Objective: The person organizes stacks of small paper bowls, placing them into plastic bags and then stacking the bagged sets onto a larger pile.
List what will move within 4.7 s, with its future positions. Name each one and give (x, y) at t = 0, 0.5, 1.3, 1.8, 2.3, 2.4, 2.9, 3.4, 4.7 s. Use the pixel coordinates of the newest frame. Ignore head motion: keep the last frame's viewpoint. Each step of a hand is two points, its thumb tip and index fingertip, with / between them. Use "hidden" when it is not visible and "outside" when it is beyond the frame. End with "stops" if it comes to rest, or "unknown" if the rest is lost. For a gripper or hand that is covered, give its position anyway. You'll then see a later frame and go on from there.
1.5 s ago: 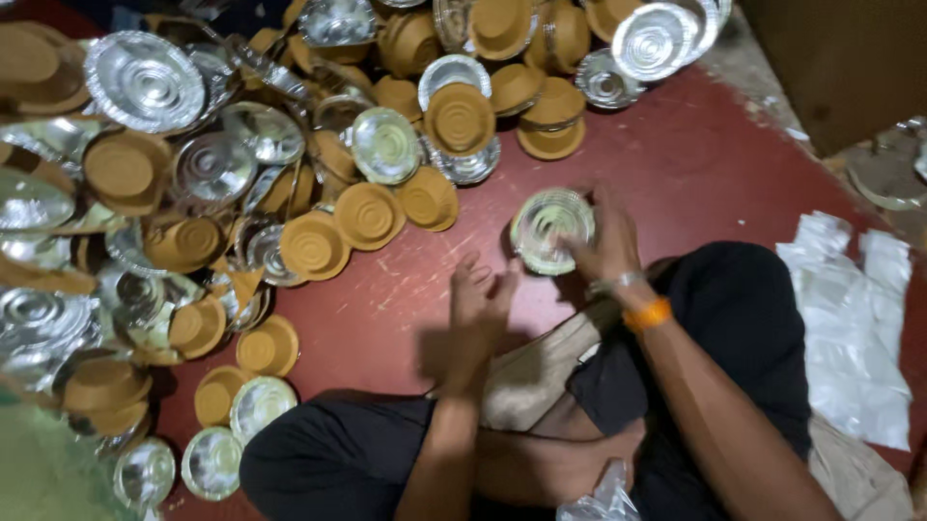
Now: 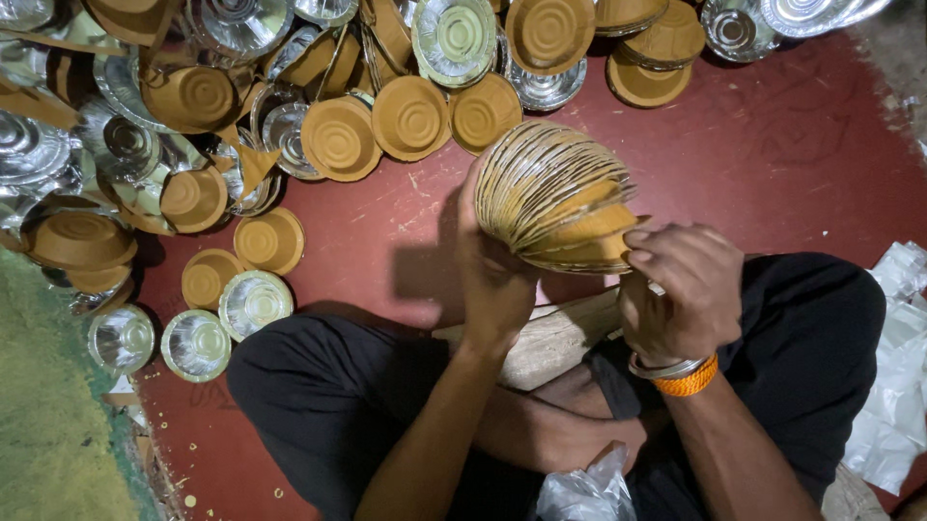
tall stack of foil-lined paper bowls: (556, 197) (555, 195) (557, 195) (559, 195) (567, 212) (513, 192) (673, 179) stops
clear plastic bag: (587, 491) (587, 491) (587, 491) (587, 491) (587, 491) (587, 491) (587, 491) (597, 448) (532, 229)
left hand: (558, 235)/(482, 163) (545, 226)/(484, 155) (547, 225)/(483, 153) (540, 222)/(487, 160) (566, 249)/(515, 168) (517, 207)/(480, 154) (546, 242)/(538, 201) (559, 221)/(545, 189) (497, 178)/(509, 172)
right hand: (632, 244)/(638, 248) (633, 249)/(632, 228) (639, 236)/(628, 217) (625, 234)/(632, 229) (598, 243)/(617, 226) (570, 249)/(580, 226) (684, 169)/(719, 149) (640, 428)/(604, 402) (596, 230)/(599, 208)

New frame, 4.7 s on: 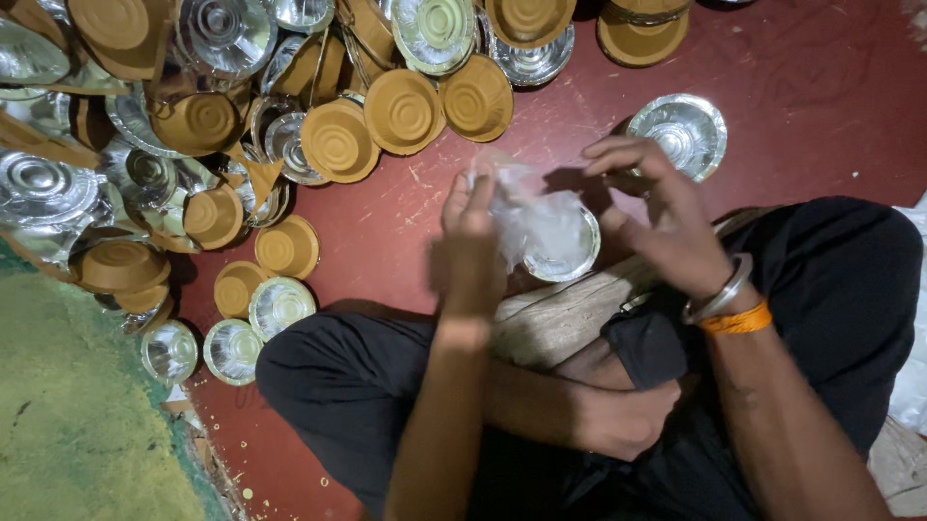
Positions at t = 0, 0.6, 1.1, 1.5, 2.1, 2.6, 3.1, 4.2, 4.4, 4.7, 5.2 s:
small stack of foil-lined paper bowls: (561, 242) (561, 242) (558, 196) (556, 214) (575, 235) (573, 243) (560, 156) (574, 232) (561, 182) (832, 267) hidden
clear plastic bag: (530, 217) (580, 201) (552, 202) (563, 215) (573, 225) (580, 227) (556, 163) (564, 219) (568, 174) (864, 260) hidden
left hand: (487, 170)/(500, 162) (486, 168)/(501, 161) (478, 176)/(496, 175) (516, 204)/(511, 204) (566, 197)/(556, 199) (572, 196)/(553, 201) (496, 168)/(492, 183) (529, 190)/(517, 196) (555, 213)/(545, 218) (528, 207)/(523, 205) (531, 179)/(520, 186)
right hand: (589, 215)/(592, 190) (706, 150)/(654, 174) (576, 212)/(581, 149) (639, 219)/(634, 205) (597, 210)/(587, 203) (570, 256)/(557, 230) (612, 220)/(592, 206) (588, 201)/(585, 195) (604, 178)/(611, 137) (816, 322)/(844, 272) (901, 249)/outside

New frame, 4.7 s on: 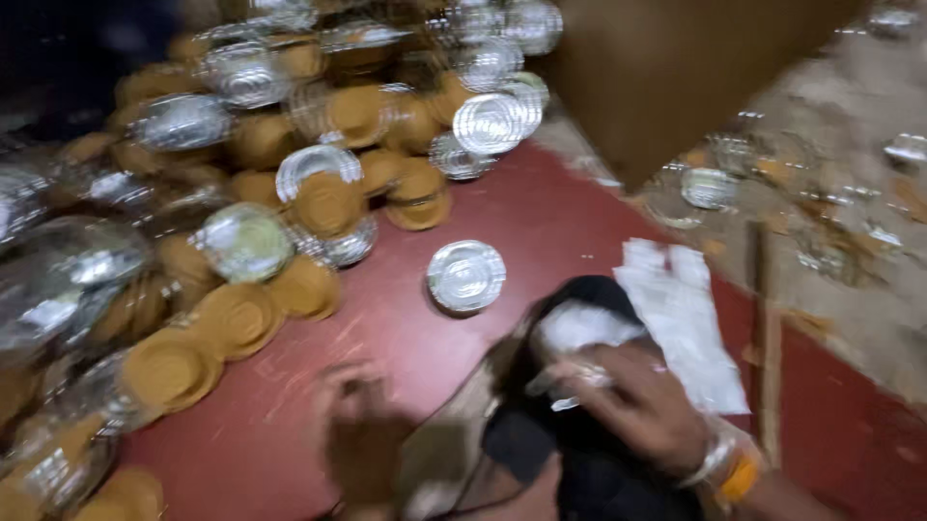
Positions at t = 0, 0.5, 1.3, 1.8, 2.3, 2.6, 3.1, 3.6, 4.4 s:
tall stack of foil-lined paper bowls: (465, 276) (465, 276) (393, 351) (362, 348) stops
left hand: (368, 383)/(365, 382) (367, 357)/(360, 366) (411, 383)/(349, 328) (376, 382)/(300, 345) (371, 381)/(293, 346) (362, 378)/(281, 347) (364, 371)/(280, 345) (363, 373)/(282, 347) (350, 380)/(282, 349)
right hand: (593, 387)/(588, 347) (613, 319)/(630, 283) (420, 327)/(411, 313) (404, 348)/(394, 347) (405, 353)/(400, 356) (412, 362)/(396, 349) (417, 363)/(391, 355) (411, 360)/(397, 355) (420, 360)/(387, 337)

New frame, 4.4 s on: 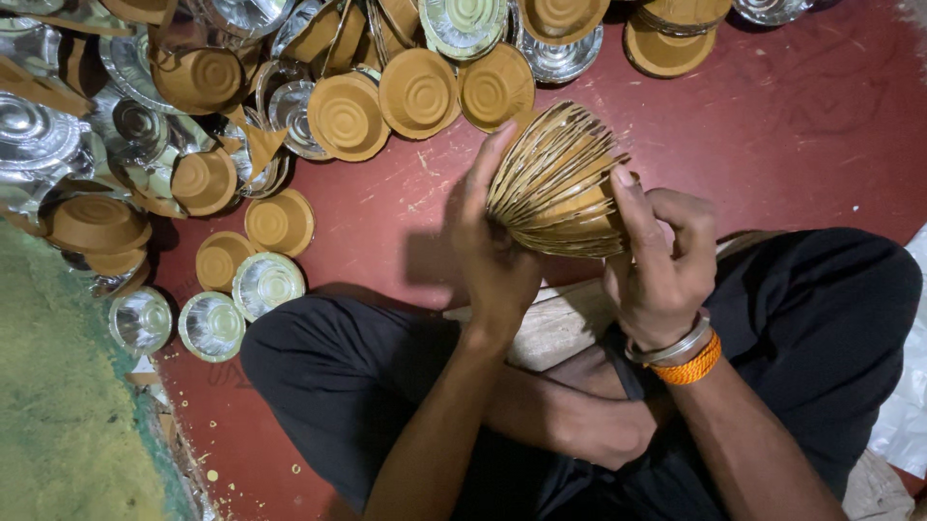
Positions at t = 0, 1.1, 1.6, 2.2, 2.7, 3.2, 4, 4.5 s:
tall stack of foil-lined paper bowls: (559, 181) (472, 186) (452, 179) stops
thin white plastic bag: hidden hidden hidden (606, 208) (591, 196) (629, 218) (635, 229) (600, 279)
bunch of white plastic bags: hidden hidden hidden hidden hidden hidden (848, 255) outside
left hand: (546, 203)/(502, 127) (472, 182)/(449, 152) (639, 236)/(641, 216) (599, 189)/(630, 170) (569, 215)/(573, 177) (588, 210)/(579, 224) (552, 203)/(540, 227) (577, 209)/(591, 196)
right hand: (629, 221)/(624, 174) (622, 232)/(633, 192) outside (632, 223)/(638, 187) (618, 238)/(640, 221) (675, 203)/(666, 196) (864, 244)/(873, 257) unknown

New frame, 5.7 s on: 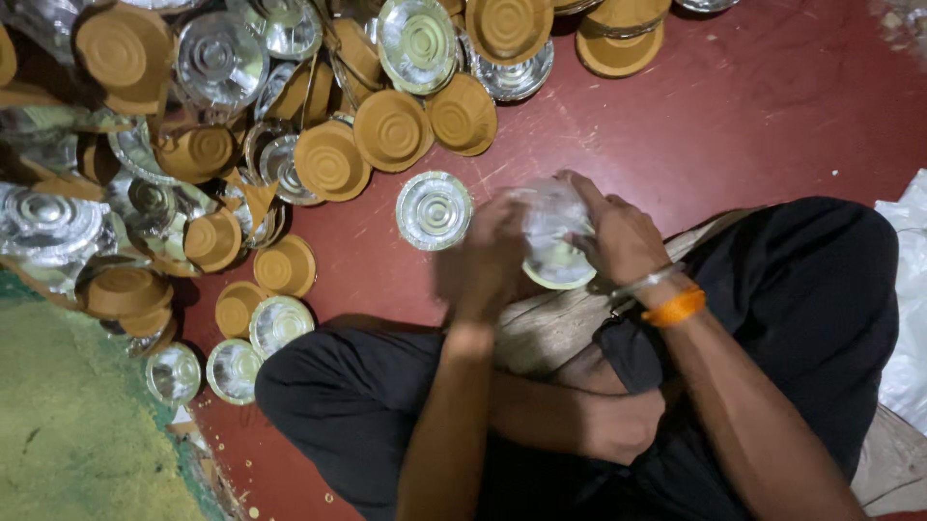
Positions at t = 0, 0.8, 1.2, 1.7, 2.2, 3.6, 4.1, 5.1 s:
tall stack of foil-lined paper bowls: (433, 210) (433, 210) (433, 210) (433, 210) (433, 210) (433, 210) (454, 206) (545, 194)
small stack of foil-lined paper bowls: (559, 252) (544, 206) (578, 263) (524, 298) (514, 213) hidden hidden hidden
thin white plastic bag: (552, 220) (564, 209) (587, 244) (549, 258) (532, 221) hidden hidden hidden
left hand: (523, 203)/(537, 201) (536, 219)/(533, 211) (574, 225)/(573, 221) (537, 224)/(540, 234) (524, 204)/(524, 222) (610, 222)/(579, 198) (570, 226)/(539, 180) (517, 226)/(464, 160)
right hand: (573, 230)/(580, 162) (624, 217)/(621, 195) (597, 203)/(585, 197) (559, 256)/(550, 224) (574, 257)/(558, 240) unknown

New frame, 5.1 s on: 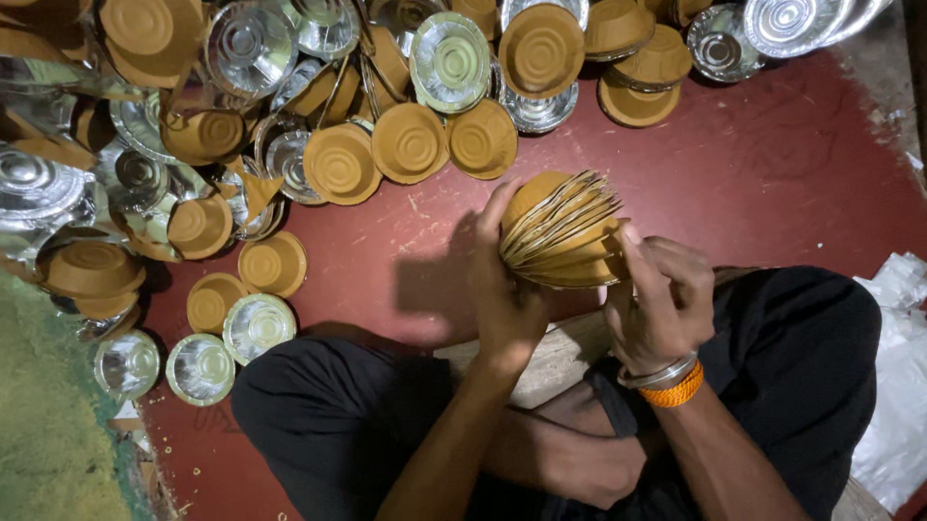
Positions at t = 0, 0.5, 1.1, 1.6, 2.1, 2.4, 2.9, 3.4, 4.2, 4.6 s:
tall stack of foil-lined paper bowls: (562, 230) (564, 237) (564, 238) (562, 241) (561, 242) (560, 244) (445, 231) (437, 229) stops
white plastic carrier bag: (895, 384) (895, 384) (895, 384) (895, 384) (895, 384) (895, 384) (895, 384) (895, 384) (580, 276) (615, 296)
left hand: (547, 258)/(508, 186) (546, 250)/(511, 187) (555, 250)/(512, 192) (547, 250)/(513, 197) (543, 247)/(513, 201) (540, 250)/(517, 200) (458, 241)/(442, 228) (592, 252)/(569, 218) (577, 245)/(590, 237) (572, 245)/(567, 261)
right hand: (628, 258)/(625, 238) (619, 264)/(619, 235) (618, 263)/(609, 242) (604, 265)/(611, 243) (610, 263)/(610, 240) (607, 267)/(614, 233) (581, 262)/(580, 245) (895, 440)/outside (636, 256)/(625, 235) (648, 255)/(639, 248)

